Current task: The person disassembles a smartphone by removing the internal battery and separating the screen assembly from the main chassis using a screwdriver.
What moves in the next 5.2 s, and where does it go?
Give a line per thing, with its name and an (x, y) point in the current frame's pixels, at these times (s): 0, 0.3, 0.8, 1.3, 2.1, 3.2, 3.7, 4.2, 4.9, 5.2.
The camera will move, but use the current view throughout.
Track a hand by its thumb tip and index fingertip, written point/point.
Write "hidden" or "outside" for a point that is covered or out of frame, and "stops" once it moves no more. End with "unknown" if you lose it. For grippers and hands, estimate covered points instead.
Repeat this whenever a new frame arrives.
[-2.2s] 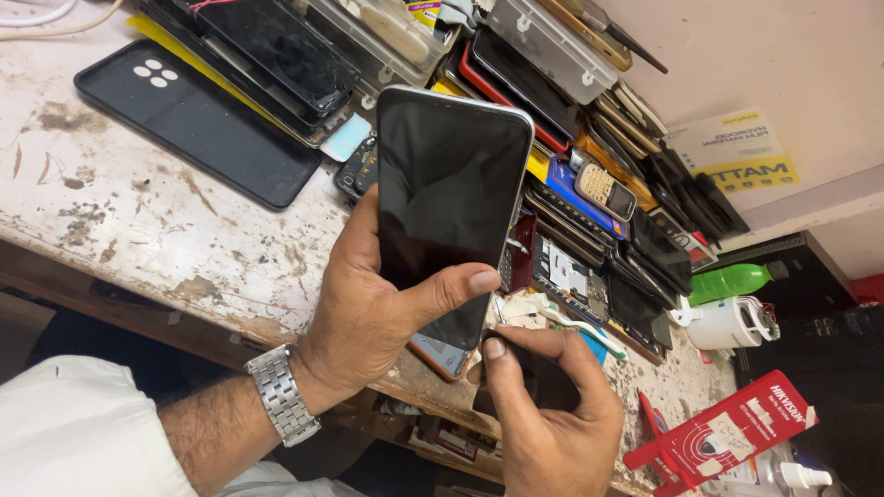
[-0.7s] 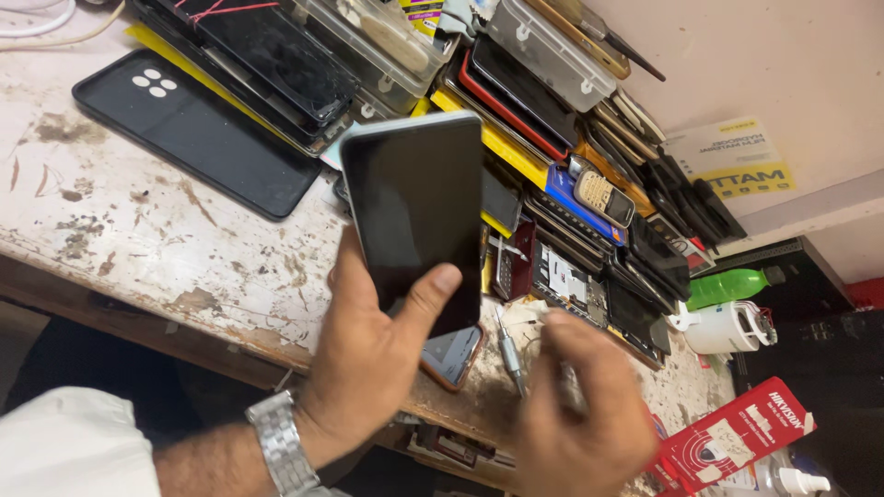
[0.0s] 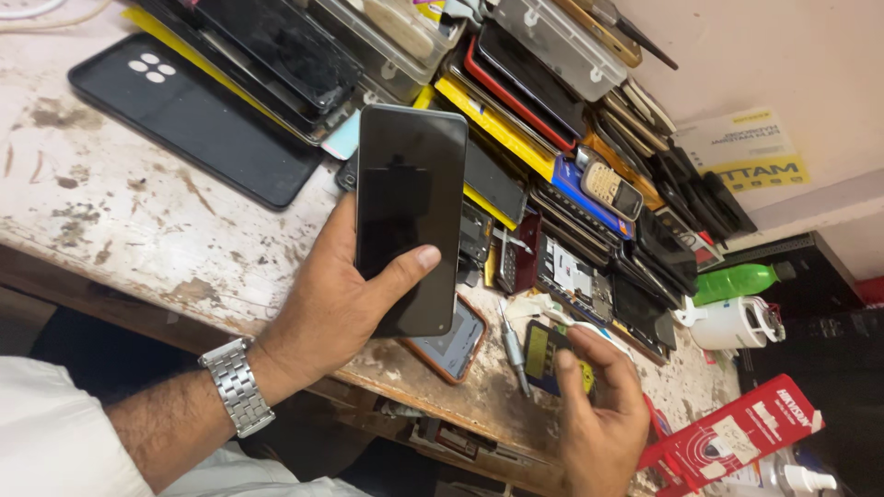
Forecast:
black Oppo smartphone: (409, 218) (428, 237) (425, 238) (422, 243) (416, 243) (431, 224) (424, 232) (427, 235) (434, 233) (439, 231)
black and yellow card: (555, 362) (574, 374) stops
left hand: (427, 256)/(408, 194) (440, 282)/(430, 224) (440, 276)/(423, 219) (434, 277)/(418, 231) (432, 273)/(416, 228) (443, 262)/(436, 205) (474, 264)/(432, 189) (482, 272)/(425, 189) (485, 275)/(425, 186) (484, 270)/(429, 193)
right hand: (553, 359)/(573, 328) (469, 318)/(456, 312) (455, 320)/(454, 322) (464, 318)/(461, 313) (472, 329)/(452, 313) (455, 344)/(449, 317) (472, 337)/(464, 310) (468, 340)/(472, 312) (463, 331)/(485, 324) (465, 332)/(492, 327)

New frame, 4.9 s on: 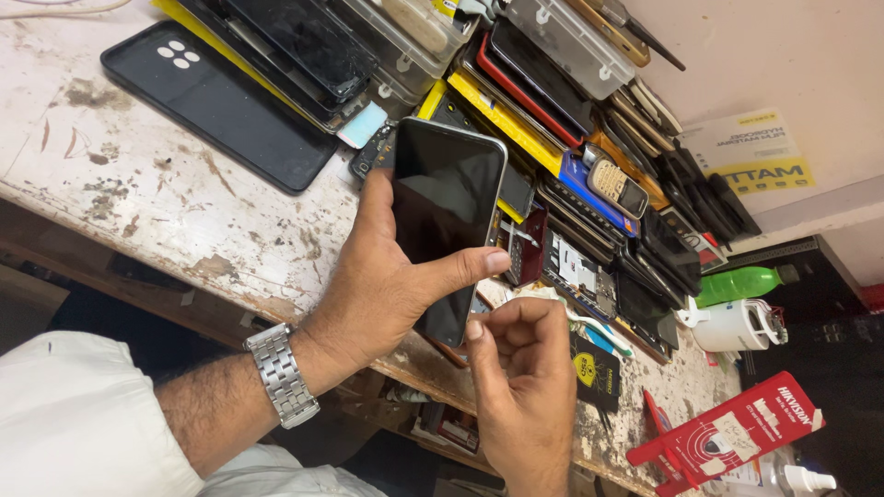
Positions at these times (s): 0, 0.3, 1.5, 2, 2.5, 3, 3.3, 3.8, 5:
black Oppo smartphone: (445, 224) (450, 221) (483, 239) (502, 260) (516, 258) (520, 257) (519, 269) (518, 294) (494, 302)
left hand: (496, 265)/(435, 177) (496, 260)/(439, 184) (510, 287)/(469, 201) (520, 336)/(490, 220) (516, 336)/(490, 215) (506, 324)/(484, 222) (499, 326)/(490, 223) (472, 328)/(515, 243) (453, 282)/(488, 266)
right hand: (473, 324)/(495, 317) (475, 325)/(503, 320) (513, 286)/(576, 191) (565, 258)/(593, 194) (604, 261)/(611, 236) (616, 271)/(645, 242) (618, 270)/(641, 256) (599, 303)/(585, 246) (574, 322)/(556, 288)

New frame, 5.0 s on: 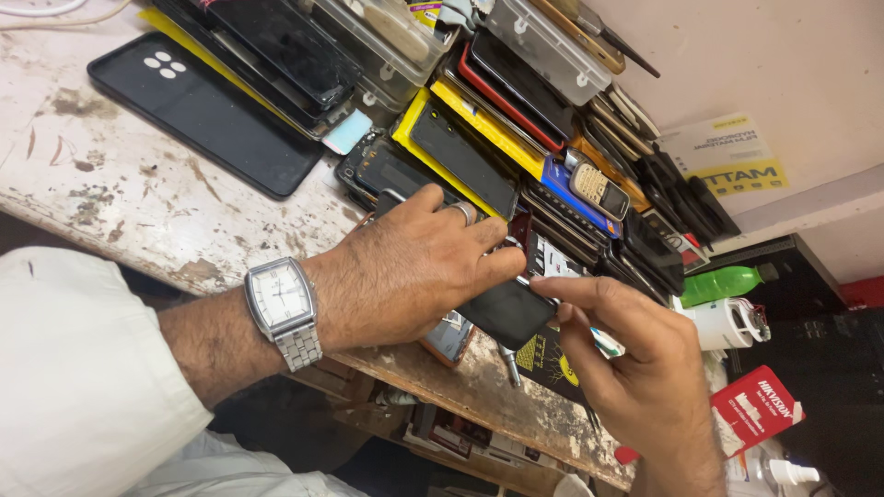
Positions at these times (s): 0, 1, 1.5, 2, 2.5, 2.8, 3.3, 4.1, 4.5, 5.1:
black Oppo smartphone: (490, 300) (464, 235) (461, 234) (468, 233) (471, 249) (481, 246) (483, 250) (485, 241) (484, 248) (486, 249)
left hand: (450, 282)/(484, 265) (484, 217)/(473, 192) (480, 214)/(468, 192) (486, 218)/(471, 196) (493, 233)/(471, 209) (504, 241)/(475, 211) (504, 252)/(475, 213) (495, 298)/(464, 197) (486, 308)/(452, 205) (485, 315)/(459, 205)
right hand: (567, 316)/(549, 284) (491, 326)/(519, 276) (491, 308)/(529, 257) (495, 294)/(534, 241) (498, 280)/(544, 228) (515, 273)/(548, 228) (522, 260)/(553, 225) (521, 262)/(568, 192) (530, 250)/(553, 203) (561, 238)/(565, 212)

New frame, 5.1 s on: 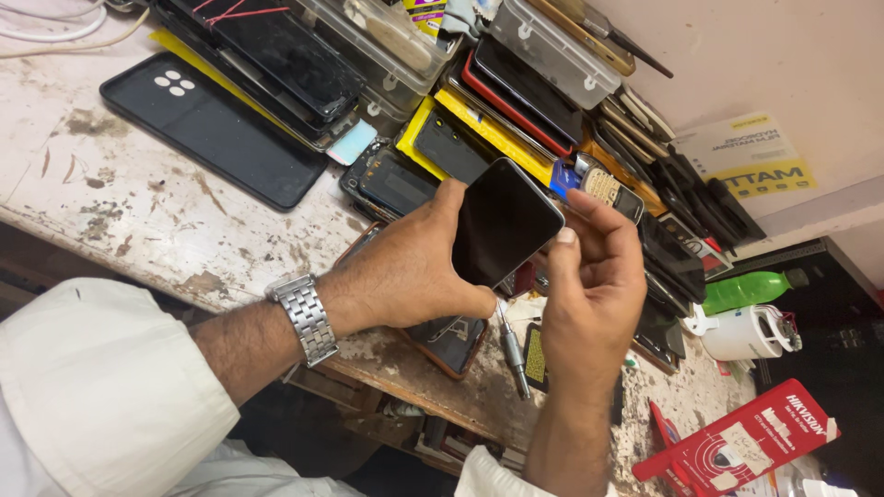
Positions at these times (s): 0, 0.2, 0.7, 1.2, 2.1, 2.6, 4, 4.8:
black Oppo smartphone: (490, 242) (494, 243) (499, 246) (467, 230) (375, 203) (364, 219) (367, 222) (376, 220)
white phone midframe: hidden hidden hidden (497, 269) (482, 294) (473, 279) (445, 278) (445, 278)
small black phone speaker cover: hidden hidden hidden hidden (371, 300) (364, 313) stops
left hand: (489, 309)/(464, 198) (487, 307)/(463, 199) (488, 308)/(472, 203) (486, 260)/(500, 218) (356, 142)/(429, 162) (325, 148)/(416, 172) (305, 148)/(417, 170) (321, 160)/(425, 188)
right hand: (568, 231)/(572, 204) (568, 231)/(573, 204) (575, 238)/(573, 222) (569, 241)/(563, 217) (559, 299)/(555, 282) (530, 313)/(538, 294) (399, 339)/(424, 314) (400, 342)/(424, 317)

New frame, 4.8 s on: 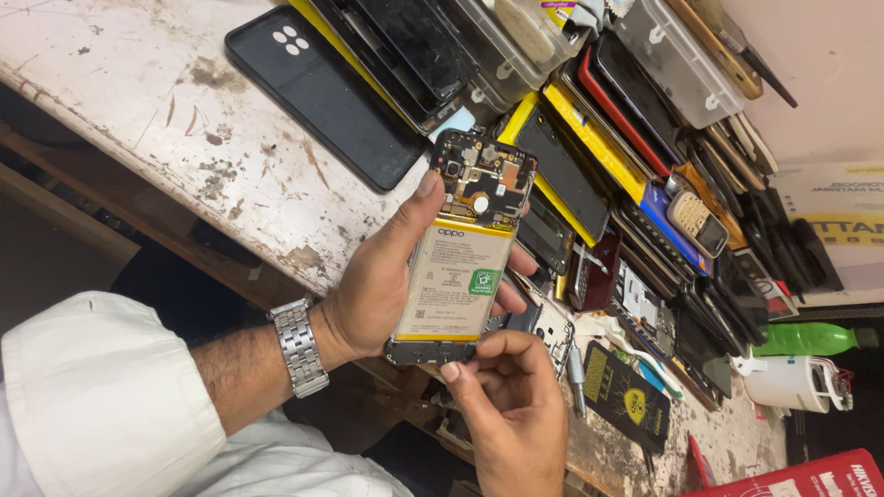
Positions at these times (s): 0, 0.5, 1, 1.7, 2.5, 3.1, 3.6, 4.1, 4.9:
black Oppo smartphone: (463, 248) (471, 256) (467, 257) (456, 250) (466, 258) (447, 245) (450, 254) (445, 236) (495, 246)
left hand: (420, 178)/(518, 220) (438, 190)/(522, 231) (440, 185)/(516, 234) (424, 176)/(506, 218) (434, 188)/(510, 251) (406, 158)/(505, 199) (401, 163)/(512, 197) (415, 177)/(495, 240) (461, 260)/(462, 181)
right hand: (452, 370)/(480, 348) (454, 370)/(477, 356) (456, 370)/(478, 360) (450, 367)/(476, 350) (452, 384)/(472, 389) (417, 446)/(405, 425) (523, 382)/(521, 374) (396, 379)/(461, 320) (489, 355)/(501, 310)

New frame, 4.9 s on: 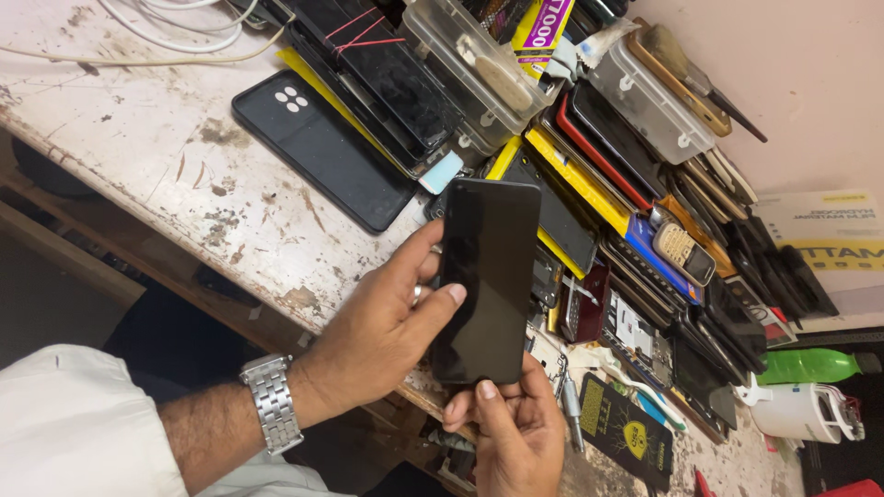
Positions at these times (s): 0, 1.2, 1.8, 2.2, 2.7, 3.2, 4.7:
black Oppo smartphone: (486, 282) (337, 220) (410, 220) (489, 164) (454, 294) (467, 328) (410, 233)
left hand: (455, 295)/(455, 224) (360, 208)/(396, 163) (417, 255)/(406, 180) (489, 198)/(484, 138) (452, 319)/(452, 272) (453, 362)/(454, 299) (420, 240)/(430, 212)
right hand: (484, 384)/(495, 341) (480, 434)/(488, 415) (421, 371)/(451, 385) (422, 345)/(435, 357) (482, 310)/(470, 313) (503, 278)/(501, 275) (450, 324)/(450, 328)

